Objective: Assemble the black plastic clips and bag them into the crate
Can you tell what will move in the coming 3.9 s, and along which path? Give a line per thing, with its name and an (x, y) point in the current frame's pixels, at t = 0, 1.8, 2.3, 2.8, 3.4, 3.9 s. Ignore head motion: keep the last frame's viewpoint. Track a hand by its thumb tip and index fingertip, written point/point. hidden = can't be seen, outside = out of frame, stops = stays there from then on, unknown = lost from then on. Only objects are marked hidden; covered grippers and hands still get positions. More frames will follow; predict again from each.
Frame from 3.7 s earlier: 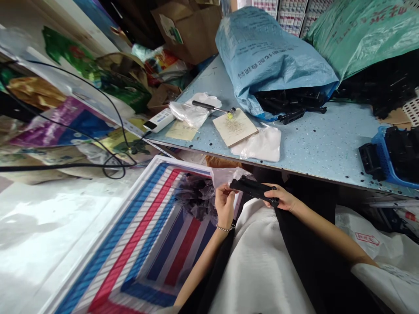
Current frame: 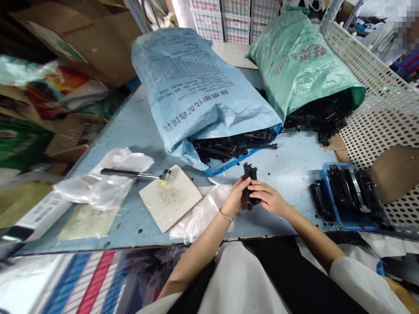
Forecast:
black plastic clip: (248, 187) (267, 215) stops
black plastic clip: (263, 147) (244, 172) (247, 189) (253, 200) (260, 211) (260, 211)
black plastic clip: hidden hidden hidden hidden (258, 160) (248, 186)
left hand: (251, 178)/(252, 177) (248, 174)/(239, 165) (249, 180)/(243, 168) unknown
right hand: (259, 196)/(250, 196) (258, 180)/(257, 181) (260, 173)/(260, 183) (253, 159)/(252, 159) (262, 172)/(263, 164) (255, 167)/(256, 178)

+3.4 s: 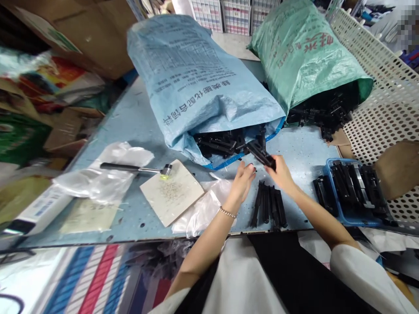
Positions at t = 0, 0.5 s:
black plastic clip: (261, 154) (251, 181)
left hand: (251, 165)/(248, 160) (257, 179)/(253, 173)
right hand: (264, 167)/(266, 159) (258, 162)/(259, 173)

